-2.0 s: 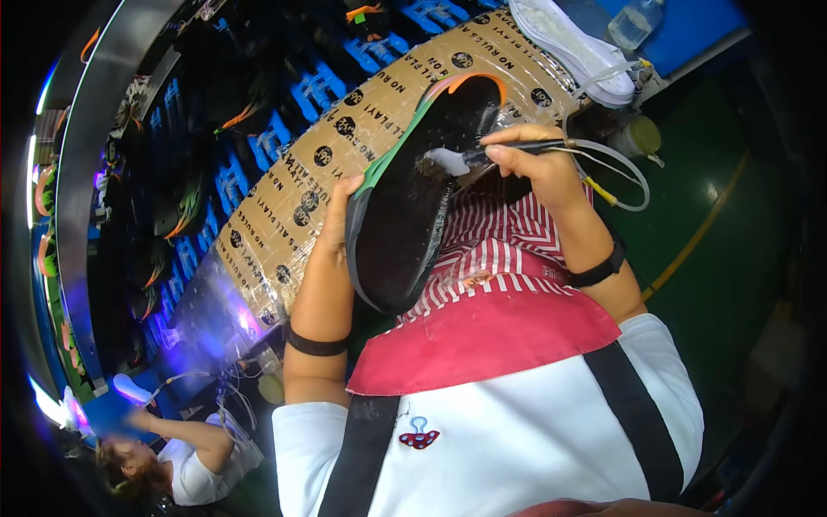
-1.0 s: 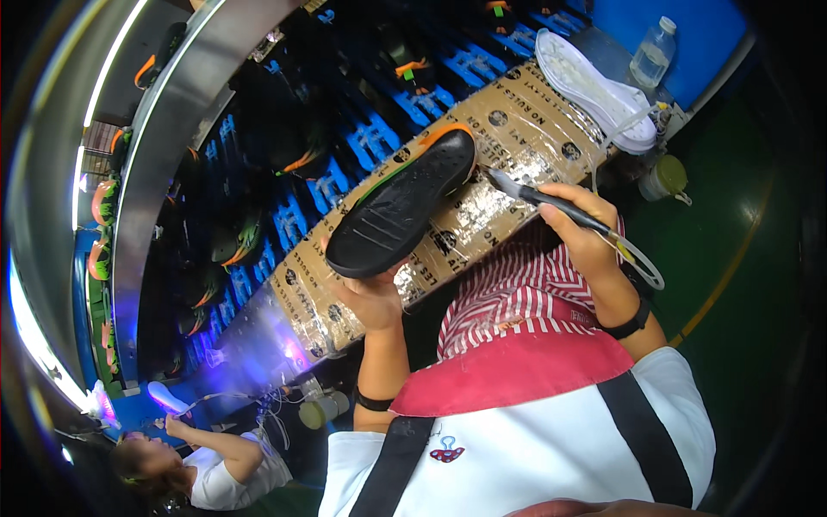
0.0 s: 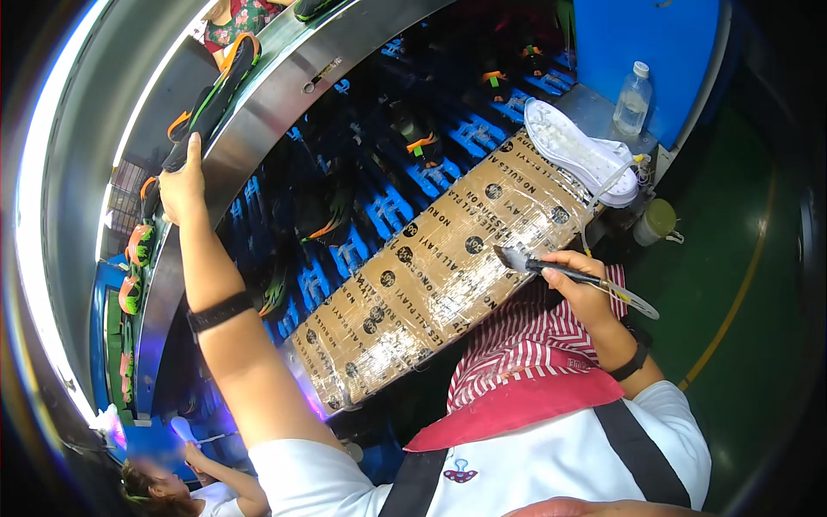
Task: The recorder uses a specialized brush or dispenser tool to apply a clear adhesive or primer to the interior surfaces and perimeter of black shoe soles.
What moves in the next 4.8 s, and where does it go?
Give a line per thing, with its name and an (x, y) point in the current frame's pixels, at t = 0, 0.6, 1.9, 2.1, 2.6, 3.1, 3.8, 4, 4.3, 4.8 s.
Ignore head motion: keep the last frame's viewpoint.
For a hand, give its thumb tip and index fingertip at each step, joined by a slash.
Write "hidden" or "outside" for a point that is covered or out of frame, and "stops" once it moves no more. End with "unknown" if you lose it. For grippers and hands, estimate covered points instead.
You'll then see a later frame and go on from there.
black-handled glue brush with tube: (549, 268) (537, 275) (559, 262) (557, 265) (566, 280) (548, 284) (537, 286) (547, 287) (552, 293) (505, 310)
black sole with orange and green trim: (211, 106) (216, 95) (216, 95) (216, 95) (221, 84) (223, 76) (239, 71) stops
black sole with orange and green trim: (140, 243) (133, 252) (411, 290) (411, 289) (407, 293) (407, 293) (420, 293) (406, 299) (427, 296) (441, 305)
left hand: (197, 133)/(173, 169) (150, 214)/(126, 245) (421, 366)/(408, 363) (391, 340)/(353, 322) (196, 122)/(151, 137) (223, 83)/(169, 106) (409, 315)/(417, 307) (384, 311)/(420, 295) (406, 310)/(444, 286) (430, 314)/(467, 292)
right hand: (544, 272)/(542, 261) (532, 277)/(530, 266) (555, 264)/(551, 253) (554, 269)/(549, 257) (561, 279)/(557, 268) (543, 288)/(538, 277) (533, 291)/(527, 279) (544, 292)/(537, 280) (553, 299)/(544, 283) (499, 316)/(492, 301)

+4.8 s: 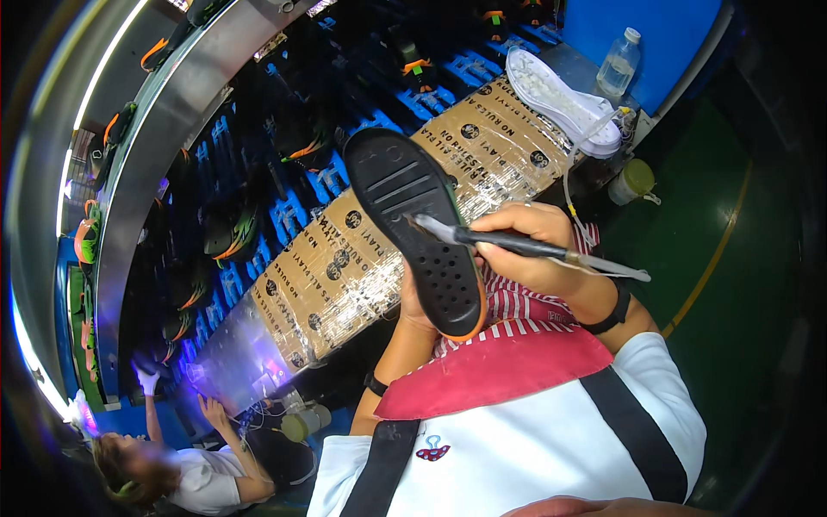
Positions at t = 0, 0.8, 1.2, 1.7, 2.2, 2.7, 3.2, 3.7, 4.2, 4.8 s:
black-handled glue brush with tube: (491, 239) (449, 282) (453, 292) (465, 277) (460, 279) (456, 307) (457, 298) (469, 324) (462, 298) (479, 291)
black sole with orange and green trim: (420, 233) (423, 225) (424, 222) (400, 221) (380, 216) (354, 215) (356, 201) (419, 202) (447, 218) (412, 210)
right hand: (484, 246)/(477, 229) (446, 278)/(442, 260) (449, 295)/(441, 276) (456, 286)/(455, 266) (451, 291)/(446, 268) (449, 321)/(433, 301) (455, 322)/(439, 303) (467, 333)/(450, 318) (463, 313)/(449, 299) (478, 305)/(465, 287)

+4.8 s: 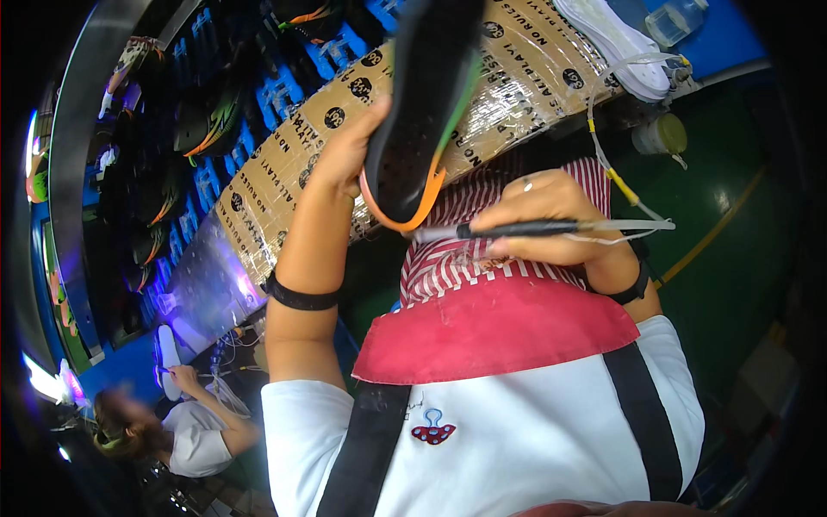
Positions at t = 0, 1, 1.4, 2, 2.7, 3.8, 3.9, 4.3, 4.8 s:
black-handled glue brush with tube: (498, 230) (507, 150) (482, 90) (457, 139) (483, 138) (450, 226) (449, 233) (467, 255) (466, 242)
black sole with orange and green trim: (424, 110) (415, 163) (458, 157) (428, 154) (404, 145) (347, 94) (344, 94) (330, 87) (392, 85)
left hand: (381, 99)/(413, 104) (360, 183)/(433, 154) (249, 280)/(279, 217) (150, 390)/(140, 370) (147, 367)/(136, 350) (335, 129)/(383, 84) (334, 127)/(383, 85) (283, 152)/(373, 81) (289, 125)/(364, 80)
right hand: (493, 247)/(481, 222) (494, 157)/(485, 136) (471, 91)/(480, 71) (452, 138)/(456, 121) (462, 150)/(467, 126) (442, 239)/(430, 212) (444, 248)/(430, 222) (457, 271)/(438, 246) (465, 268)/(447, 248)

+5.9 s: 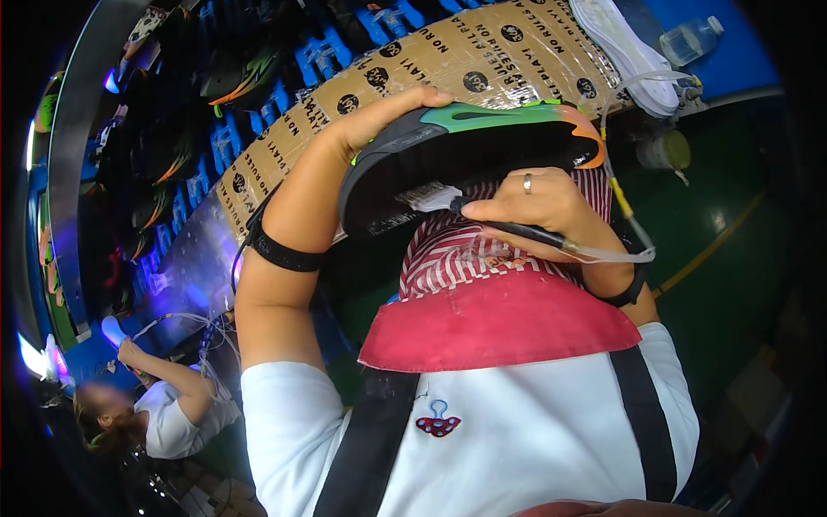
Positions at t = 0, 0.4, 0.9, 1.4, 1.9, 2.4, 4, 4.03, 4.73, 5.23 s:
black-handled glue brush with tube: (488, 216) (490, 225) (491, 224) (523, 141) (493, 162) (548, 132) (548, 151) (547, 150) (577, 138) (561, 147)
black sole with orange and green trim: (465, 158) (444, 158) (423, 158) (432, 172) (428, 130) (380, 116) hidden hidden hidden hidden
left hand: (442, 88)/(455, 119) (422, 94)/(434, 121) (389, 101)/(407, 123) (382, 130)/(420, 134) (365, 113)/(424, 105) (295, 176)/(358, 129) unknown
right hand: (487, 241)/(475, 225) (491, 236)/(477, 221) (486, 241)/(475, 217) (521, 144)/(514, 132) (486, 171)/(490, 145) (544, 139)/(547, 121) (540, 152)/(538, 139) (542, 152)/(538, 138) (568, 137)/(564, 123) (556, 149)/(550, 134)

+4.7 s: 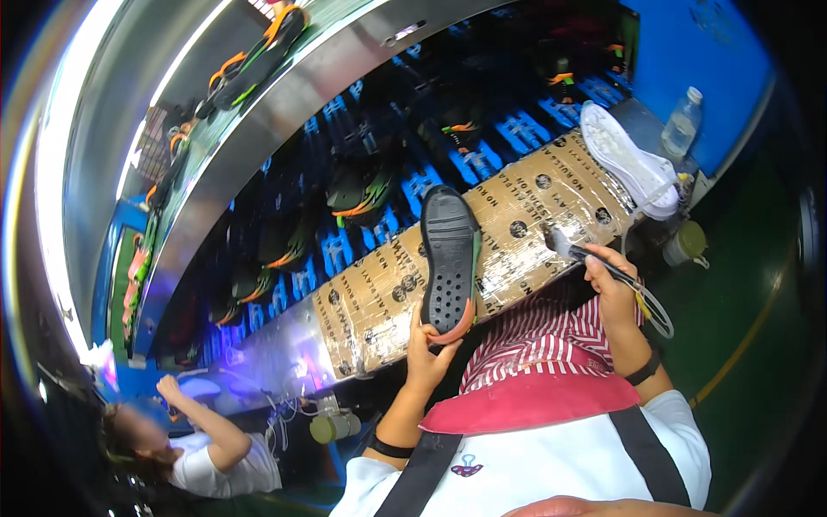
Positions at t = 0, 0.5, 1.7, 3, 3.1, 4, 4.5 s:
black-handled glue brush with tube: (594, 258) (583, 268) (575, 276) (493, 302) (511, 287) (516, 301) (509, 311)
black sole with orange and green trim: (448, 262) (453, 263) (456, 266) (494, 274) (488, 276) (482, 272) (464, 262)
left hand: (455, 341)/(433, 331) (274, 167)/(219, 160) (449, 282)/(461, 276) (477, 293)/(516, 284) (472, 292)/(511, 280) (461, 289)/(502, 278) (445, 284)/(482, 269)
right hand: (587, 259)/(585, 249) (579, 270)/(576, 260) (574, 279)/(571, 268) (494, 306)/(490, 288) (508, 294)/(506, 275) (509, 310)/(508, 290) (505, 318)/(504, 300)

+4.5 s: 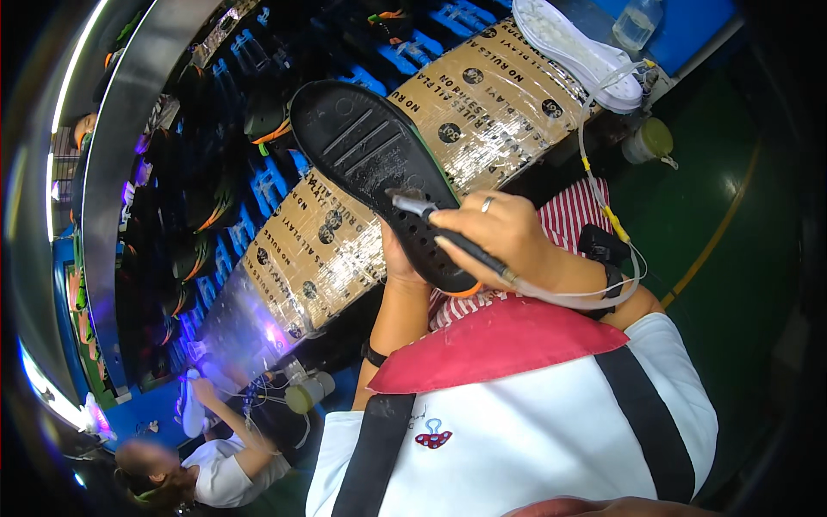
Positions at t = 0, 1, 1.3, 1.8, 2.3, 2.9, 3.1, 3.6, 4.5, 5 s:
black-handled glue brush with tube: (452, 235) (460, 256) (462, 260) (473, 290) (467, 270) (464, 273) (465, 256) (491, 203) (472, 141) (472, 152)
black sole with orange and green trim: (385, 181) (323, 176) (325, 162) (399, 153) (441, 171) (454, 184) (440, 173) (340, 185) hidden hidden
left hand: (373, 210)/(414, 184) (310, 212)/(367, 159) (312, 207)/(361, 160) (350, 176)/(388, 155) (420, 162)/(441, 178) (435, 172)/(448, 197) (410, 158)/(433, 177) (323, 190)/(338, 150) unknown
right hand: (449, 243)/(442, 222) (458, 282)/(442, 261) (461, 284)/(445, 263) (470, 301)/(452, 284) (471, 282)/(455, 271) (468, 281)/(450, 270) (467, 274)/(450, 258) (494, 218)/(482, 195) (458, 147)/(459, 127) (445, 156)/(445, 136)

